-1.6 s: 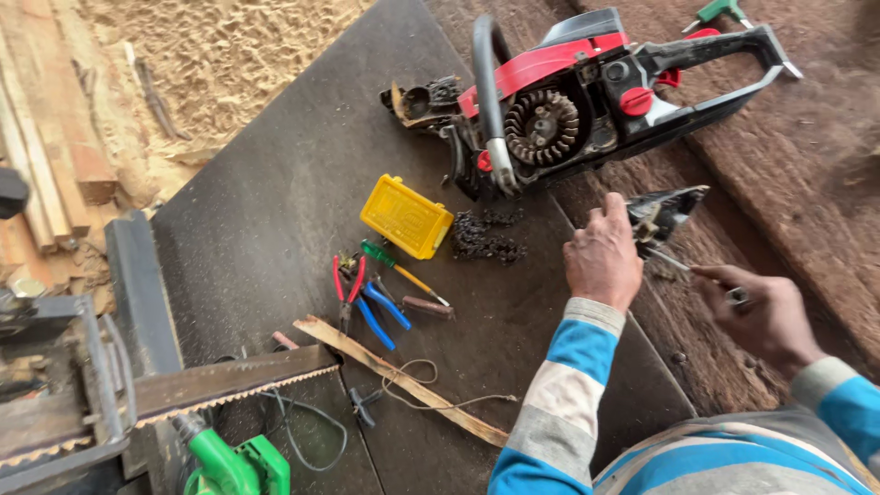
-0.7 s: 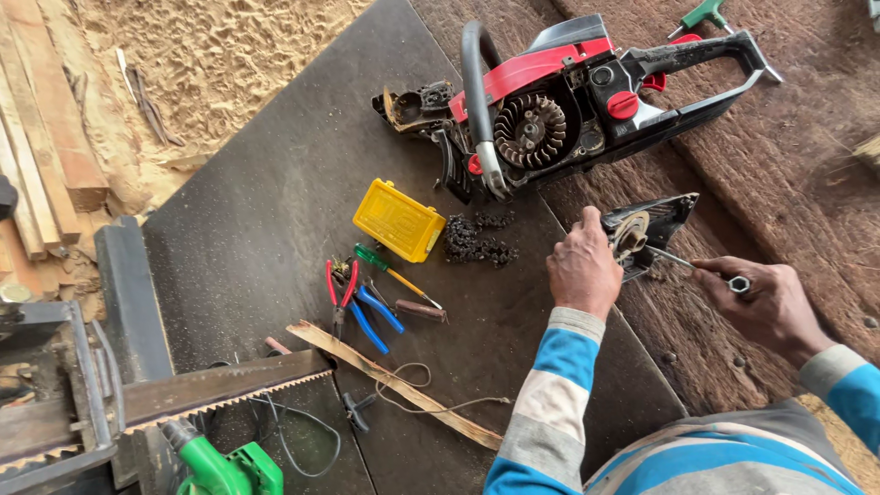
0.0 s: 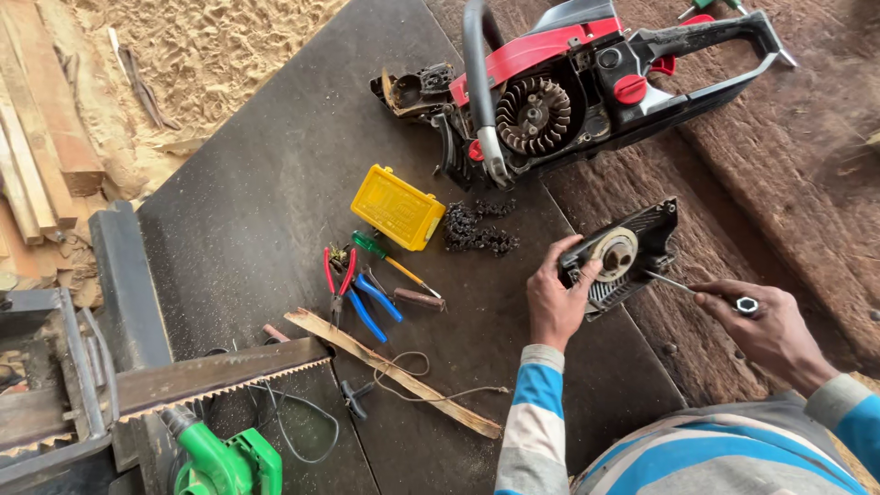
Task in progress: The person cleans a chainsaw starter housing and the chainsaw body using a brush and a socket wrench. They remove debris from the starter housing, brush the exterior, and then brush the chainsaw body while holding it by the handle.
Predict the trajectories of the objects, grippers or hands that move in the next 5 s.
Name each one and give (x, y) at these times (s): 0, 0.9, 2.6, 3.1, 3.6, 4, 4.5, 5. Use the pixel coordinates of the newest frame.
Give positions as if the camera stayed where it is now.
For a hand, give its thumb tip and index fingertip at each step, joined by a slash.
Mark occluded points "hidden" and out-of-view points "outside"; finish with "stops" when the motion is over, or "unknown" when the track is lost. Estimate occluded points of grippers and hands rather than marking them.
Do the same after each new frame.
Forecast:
black starter housing with white pulley: (622, 258) (655, 278) (648, 281) (597, 294) (578, 291) (603, 285) (607, 282) (579, 273)
metal T-shaped socket wrench: (704, 294) (698, 345) (601, 291) stops
red-handled paintbrush: hidden hidden hidden (673, 265) (683, 217) (659, 239) (649, 246) (627, 274)
left hand: (596, 261)/(578, 239) (609, 263)/(592, 241) (624, 285)/(600, 269) (540, 283)/(577, 264) (510, 274)/(557, 245) (534, 255)/(587, 242) (546, 250)/(583, 234) (524, 259)/(571, 242)
right hand: (705, 305)/(699, 294) (686, 349)/(680, 328) unknown

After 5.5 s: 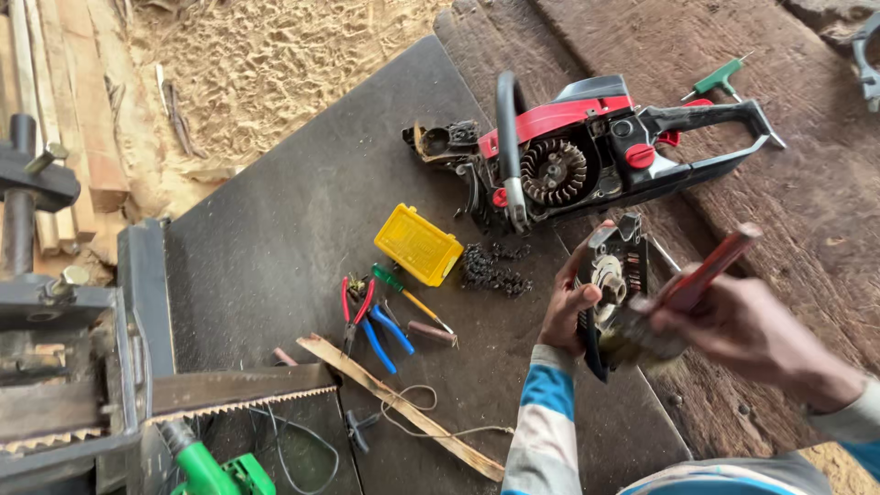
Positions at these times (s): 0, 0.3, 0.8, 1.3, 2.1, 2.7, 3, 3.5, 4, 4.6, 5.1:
black starter housing with white pulley: (613, 293) (610, 290) (612, 283) (608, 281) (607, 285) (616, 278) (627, 288) (623, 284) (625, 279) (630, 285) (615, 274)
red-handled paintbrush: (674, 302) (676, 305) (713, 295) (677, 317) (682, 320) (723, 249) (718, 275) (744, 233) (721, 266) (737, 272) (702, 266)
left hand: (596, 291)/(608, 229) (588, 282)/(605, 226) (570, 265)/(593, 236) (566, 264)/(605, 249) (552, 258)/(599, 251) (575, 245)/(601, 242) (595, 256)/(616, 242) (600, 263)/(615, 228) (616, 267)/(617, 209) (635, 272)/(625, 208) (588, 275)/(597, 214)
right hand: (663, 321)/(667, 312) (663, 336)/(656, 327) (687, 317)/(671, 300) (672, 336)/(651, 306) (681, 329)/(668, 321) (696, 267)/(696, 246) (695, 284)/(694, 274) (713, 253)/(717, 252) (687, 283)/(695, 269) (700, 297)/(706, 293) (701, 277)/(700, 271)

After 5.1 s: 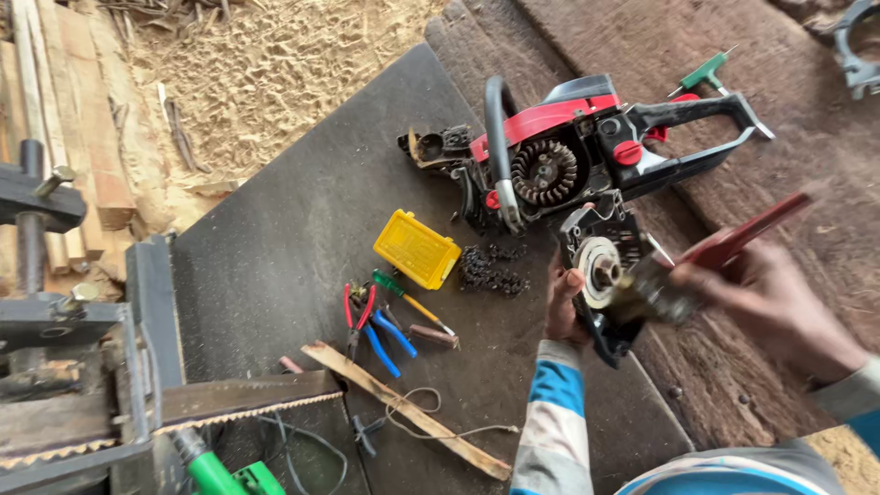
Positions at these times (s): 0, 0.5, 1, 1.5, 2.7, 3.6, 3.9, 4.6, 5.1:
black starter housing with white pulley: (606, 278) (603, 277) (617, 269) (612, 274) (664, 296) (708, 332) (701, 327) (692, 328) (683, 321)
red-handled paintbrush: (692, 267) (702, 285) (705, 306) (688, 287) (754, 246) (750, 287) (771, 284) (774, 264) (735, 271)
left hand: (579, 280)/(587, 219) (575, 266)/(588, 223) (562, 244)/(597, 240) (561, 250)/(603, 248) (623, 236)/(655, 246) (664, 270)/(703, 271) (667, 273)/(696, 272) (666, 268)/(696, 285) (641, 274)/(683, 275)
right hand: (691, 277)/(690, 271) (689, 315)/(678, 290) (694, 322)/(677, 296) (685, 312)/(668, 290) (725, 259)/(728, 248) (725, 291)/(737, 271) (750, 291)/(765, 277) (748, 286)/(752, 257) (725, 288)/(746, 262)

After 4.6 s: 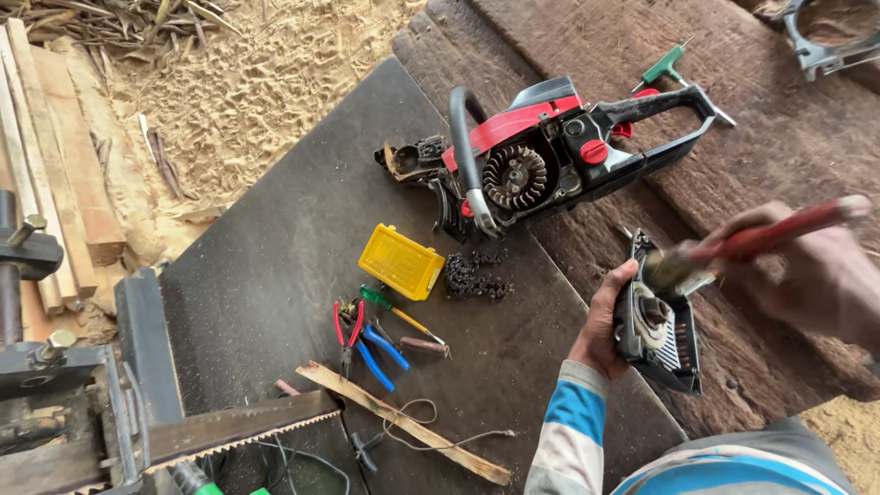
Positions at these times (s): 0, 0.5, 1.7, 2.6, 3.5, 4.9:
black starter housing with white pulley: (659, 319) (649, 313) (646, 312) (631, 309) (626, 302) (602, 284)
red-handled paintbrush: (729, 250) (693, 260) (719, 258) (702, 281) (691, 303) (689, 297)
left hand: (629, 263)/(660, 277) (605, 270)/(646, 268) (608, 266)/(647, 274) (595, 280)/(631, 287) (626, 295)/(626, 229) (568, 278)/(590, 260)
right hand: (706, 274)/(708, 245) (684, 278)/(703, 250) (718, 278)/(718, 253) (680, 295)/(696, 275) (680, 310)/(696, 301) (676, 324)/(665, 309)

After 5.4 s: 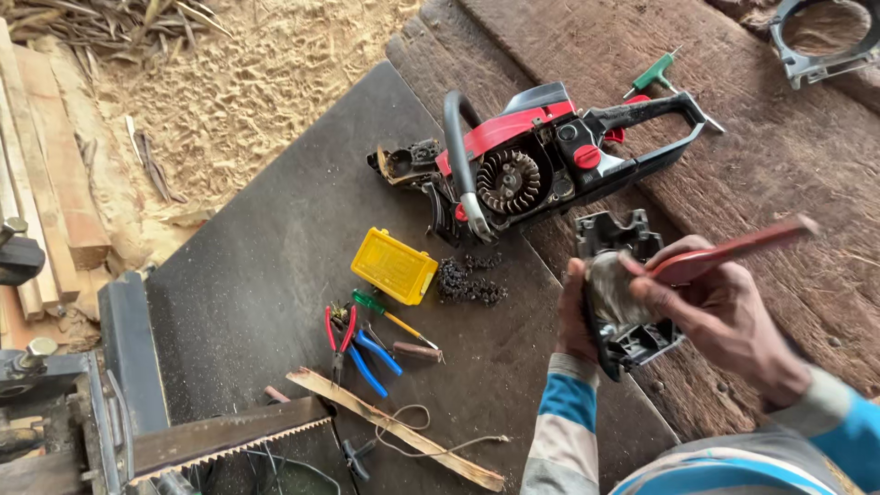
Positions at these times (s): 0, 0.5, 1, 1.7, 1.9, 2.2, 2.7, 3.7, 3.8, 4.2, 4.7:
black starter housing with white pulley: (626, 293) (575, 290) (494, 347) (546, 366) (576, 359) (609, 335) (575, 333) (558, 387) (565, 394) stops
red-handled paintbrush: (667, 272) (697, 280) (584, 290) (671, 224) (645, 264) (725, 226) (753, 242) (616, 347) (617, 366) (616, 356) (680, 316)
left hand: (575, 266)/(622, 261) (530, 264)/(579, 256) (436, 341)/(470, 317) (485, 379)/(510, 331) (513, 378)/(527, 331) (539, 373)/(561, 316) (517, 335)/(541, 307) (519, 369)/(536, 346) (539, 369)/(544, 343) (534, 372)/(518, 349) (523, 375)/(541, 354)
right hand: (649, 288)/(648, 273) (691, 297)/(688, 284) (580, 305)/(561, 293) (671, 249)/(657, 236) (676, 275)/(667, 261) (747, 236)/(744, 224) (728, 221)/(732, 237) (605, 348)/(594, 343) (607, 353)/(594, 349) (616, 357)/(604, 348) (715, 286)/(697, 298)

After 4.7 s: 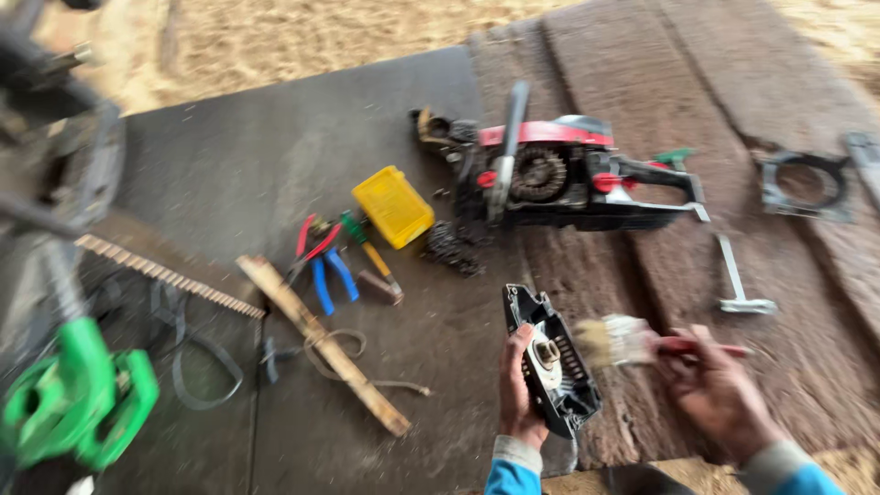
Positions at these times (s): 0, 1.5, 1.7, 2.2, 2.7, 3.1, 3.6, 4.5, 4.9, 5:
black starter housing with white pulley: (550, 362) (528, 407) (529, 408) (539, 387) (537, 383) (550, 383) (575, 367) (562, 361) (547, 341) (548, 338)
red-handled paintbrush: (657, 344) (613, 383) (614, 356) (641, 398) (598, 351) (590, 228) (665, 279) (611, 283) (638, 295) (614, 300)
left hand: (521, 327)/(539, 319) (485, 429)/(499, 391) (480, 424)/(494, 389) (491, 399)/(510, 364) (492, 396)/(509, 360) (502, 390)/(519, 359) (523, 364)/(545, 342) (510, 348)/(537, 329) (498, 330)/(533, 310) (495, 325)/(531, 305)
right hand: (699, 326)/(679, 333) (611, 366)/(589, 373) (623, 340)/(599, 341) (640, 360)/(612, 373) (595, 350)/(566, 349) (605, 248)/(588, 235) (661, 301)/(641, 298) (624, 302)/(597, 290) (650, 314)/(623, 307) (628, 320)/(609, 310)

